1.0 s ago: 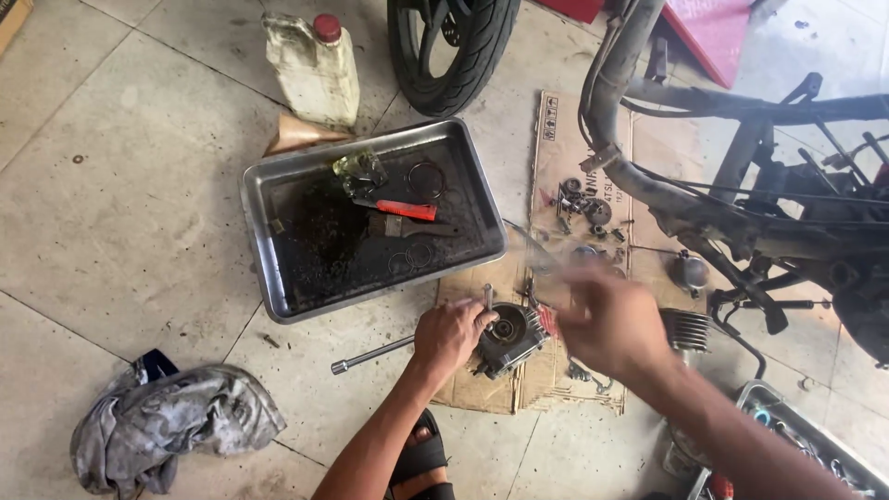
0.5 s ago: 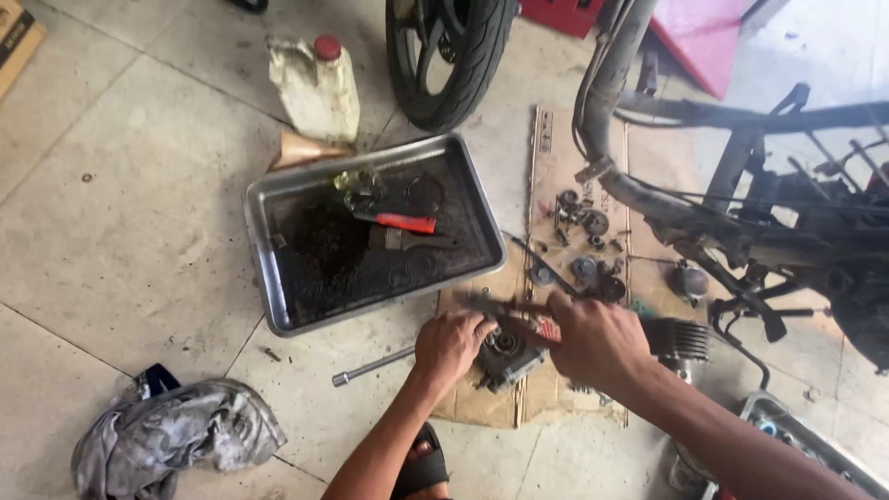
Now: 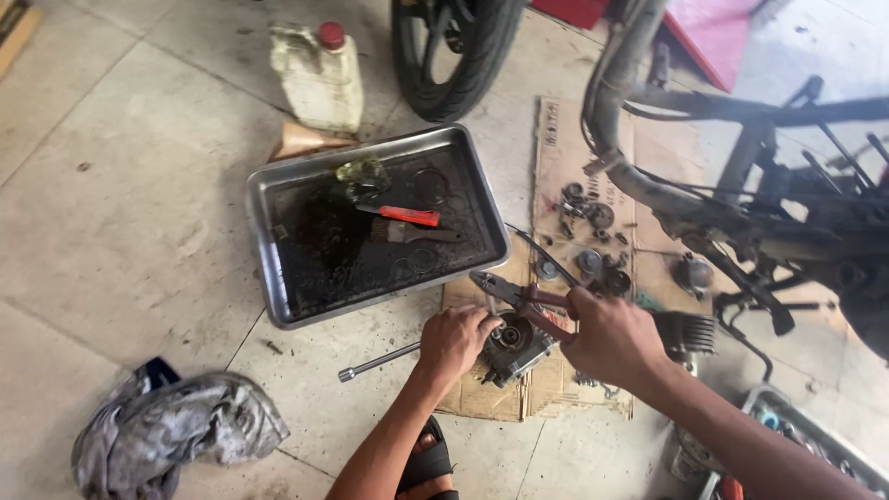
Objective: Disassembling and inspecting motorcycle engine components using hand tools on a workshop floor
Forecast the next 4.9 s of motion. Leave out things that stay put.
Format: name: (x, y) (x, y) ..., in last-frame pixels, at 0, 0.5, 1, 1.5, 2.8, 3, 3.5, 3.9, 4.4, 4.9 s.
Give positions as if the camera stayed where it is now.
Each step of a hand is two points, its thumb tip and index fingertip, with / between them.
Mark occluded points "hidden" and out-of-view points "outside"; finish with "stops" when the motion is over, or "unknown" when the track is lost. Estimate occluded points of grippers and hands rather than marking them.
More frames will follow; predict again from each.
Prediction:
pliers with faded red handles: (525, 301) (522, 451) stops
silver T-handle socket wrench: (386, 358) (418, 306) (475, 239) (483, 248) (552, 249) (606, 298) (554, 452) (544, 439) stops
grey metal cylinder head: (514, 346) (497, 323) (497, 323) (497, 323) (498, 316) (498, 319) (510, 341) stops
left hand: (495, 318)/(486, 322) (424, 303)/(429, 325) (488, 244)/(510, 238) (474, 255)/(492, 249) (474, 310)/(473, 305) (482, 300)/(474, 302) (471, 352)/(456, 330) (512, 377)/(495, 315) (504, 388)/(507, 330) (503, 385)/(502, 331)
right hand: (561, 346)/(578, 334) (559, 460)/(546, 412) (484, 278)/(482, 287) (479, 278)/(485, 280) (533, 272)/(533, 258) (594, 318)/(596, 302) (542, 444)/(550, 430) (593, 308)/(592, 307) (586, 292)/(587, 286) (591, 288)/(602, 277)

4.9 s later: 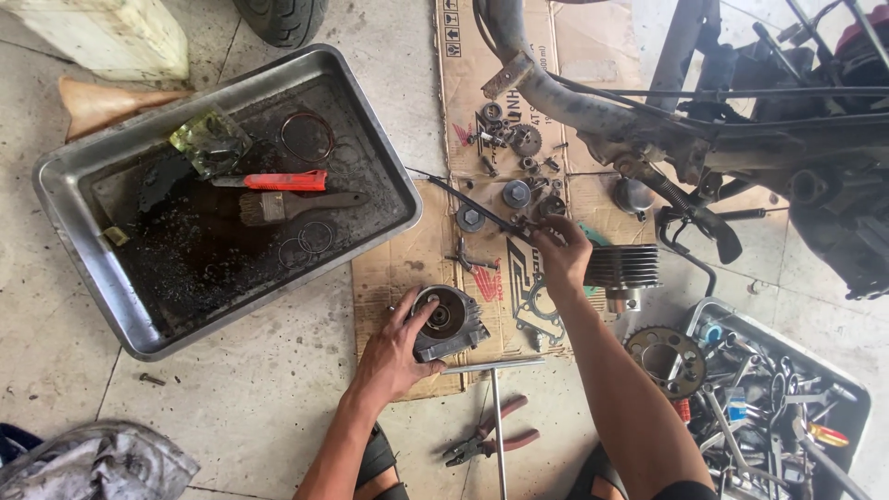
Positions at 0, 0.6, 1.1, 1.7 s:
left hand: (440, 371)/(434, 308) (437, 311)/(443, 314) (426, 298)/(424, 295) (416, 296)/(406, 278)
right hand: (535, 235)/(547, 220) (433, 335)/(438, 320) (439, 306)/(434, 296) (445, 298)/(444, 287)

